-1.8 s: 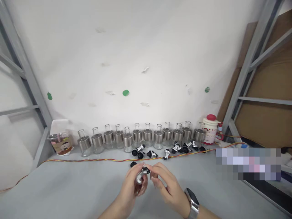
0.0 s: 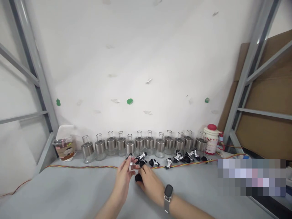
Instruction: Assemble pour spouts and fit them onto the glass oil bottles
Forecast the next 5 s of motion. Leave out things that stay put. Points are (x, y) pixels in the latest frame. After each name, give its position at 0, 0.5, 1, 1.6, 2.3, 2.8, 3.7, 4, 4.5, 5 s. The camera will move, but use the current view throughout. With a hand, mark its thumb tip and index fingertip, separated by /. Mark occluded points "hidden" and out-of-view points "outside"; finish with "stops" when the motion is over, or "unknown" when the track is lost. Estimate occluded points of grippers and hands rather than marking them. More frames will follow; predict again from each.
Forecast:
silver pour spout with black lever: (130, 163) (140, 169) (147, 177) (149, 177) (152, 182) (152, 183) (156, 191) (158, 179) (156, 187) (157, 188)
black spout stopper: (138, 178) (156, 170) (152, 182) (153, 182) (156, 187) (156, 188) (158, 188) (162, 182) (159, 194) (159, 193)
left hand: (131, 158)/(134, 158) (140, 163)/(137, 159) (150, 173)/(151, 171) (156, 188)/(155, 174) (157, 194)/(151, 169) (156, 193)/(151, 170) (159, 189)/(157, 189) (149, 176)/(150, 189) (154, 187)/(153, 195) (159, 193)/(155, 200)
right hand: (141, 182)/(138, 176) (154, 177)/(153, 172) (153, 189)/(150, 177) (157, 187)/(154, 175) (157, 194)/(157, 189) (160, 196)/(157, 192) (155, 202)/(159, 200) (155, 188)/(158, 190) (155, 205)/(159, 201) (156, 206)/(158, 203)

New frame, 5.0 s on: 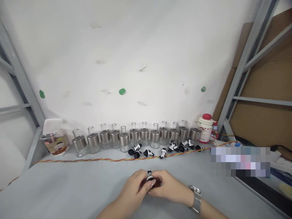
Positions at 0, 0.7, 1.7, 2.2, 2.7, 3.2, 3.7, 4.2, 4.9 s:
silver pour spout with black lever: (150, 177) (147, 171) (148, 177) (149, 174) (157, 156) (156, 118) (154, 119) (154, 122) (155, 122)
black spout stopper: (151, 182) (151, 176) (150, 182) (150, 182) (157, 162) (156, 123) (155, 124) (155, 127) hidden
left hand: (152, 182)/(148, 189) (145, 180)/(146, 182) (148, 178)/(149, 185) (151, 180)/(151, 185) (153, 180)/(148, 178) (152, 174)/(147, 178) (153, 175)/(147, 179) (152, 176)/(147, 179) (150, 178)/(147, 179)
right hand: (148, 194)/(151, 192) (149, 185)/(150, 184) (149, 171)/(150, 186) (147, 172)/(151, 186) (156, 151)/(156, 155) (157, 116)/(157, 117) (156, 118)/(156, 118) (156, 122)/(154, 120) (153, 129)/(153, 123)

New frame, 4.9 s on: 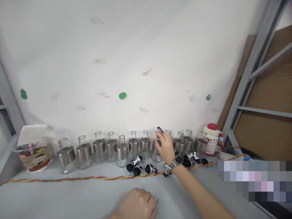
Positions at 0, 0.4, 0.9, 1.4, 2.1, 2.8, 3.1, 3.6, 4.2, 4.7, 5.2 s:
silver pour spout with black stopper: (151, 169) (151, 169) (151, 168) (148, 149) (147, 126) (145, 128) (147, 130) (145, 131) (146, 132) stops
glass oil bottle with steel sleeve: (145, 145) (145, 145) (145, 145) (145, 145) (145, 145) (145, 145) (145, 145) (145, 145) (145, 145) (145, 150) (144, 151)
right hand: (156, 139)/(155, 132) (156, 138)/(155, 132) (150, 170)/(150, 162) (148, 152)/(146, 146) (146, 130)/(143, 124) (143, 135)/(142, 128) (143, 136)/(143, 130) (144, 137)/(141, 131) (145, 138)/(142, 133) (140, 140)/(147, 130) (143, 135)/(141, 134)

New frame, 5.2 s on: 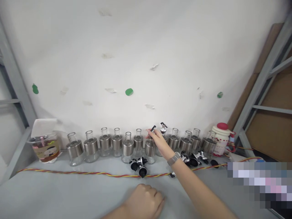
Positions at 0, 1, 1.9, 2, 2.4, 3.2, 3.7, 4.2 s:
silver pour spout with black stopper: (142, 170) (142, 170) (142, 170) (142, 170) (142, 170) (142, 170) (145, 168) (138, 127)
right hand: (149, 132)/(147, 131) (144, 139)/(147, 128) (149, 133)/(146, 132) (149, 134)/(145, 133) (148, 134)/(146, 131) (144, 154)/(147, 154) (141, 163)/(143, 160) (137, 124)/(138, 122)

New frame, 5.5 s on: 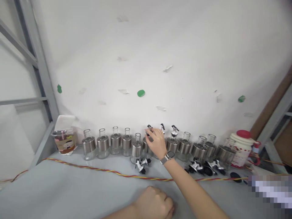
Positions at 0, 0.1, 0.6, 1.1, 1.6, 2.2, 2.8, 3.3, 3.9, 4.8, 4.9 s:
silver pour spout with black stopper: (186, 180) (186, 180) (186, 180) (186, 180) (186, 180) (183, 175) (181, 172) (196, 147) (208, 132) (202, 134) (203, 134)
left hand: (172, 210)/(166, 207) (173, 210)/(166, 207) (171, 209)/(165, 206) (171, 207)/(166, 205) (171, 208)/(165, 205) (169, 206)/(166, 205) stops
right hand: (148, 135)/(145, 130) (148, 135)/(144, 131) (150, 139)/(148, 130) (148, 135)/(153, 124) (148, 138)/(146, 132) (160, 142)/(156, 134) (179, 169)/(181, 170) (197, 148)/(194, 143) (215, 131)/(206, 131) (201, 140)/(197, 133) (200, 140)/(197, 133)

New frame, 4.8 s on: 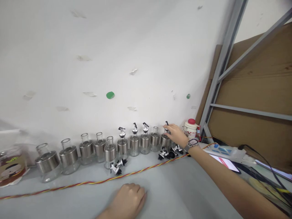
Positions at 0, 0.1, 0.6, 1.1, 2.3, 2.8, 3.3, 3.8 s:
silver pour spout with black stopper: (172, 155) (172, 155) (172, 155) (172, 152) (173, 124) stops
right hand: (166, 132)/(163, 127) (165, 132)/(163, 127) (165, 132)/(163, 128) (172, 152)/(173, 153) (172, 127)/(170, 123) (173, 129)/(172, 123) (171, 128)/(170, 125) (175, 129)/(172, 123)

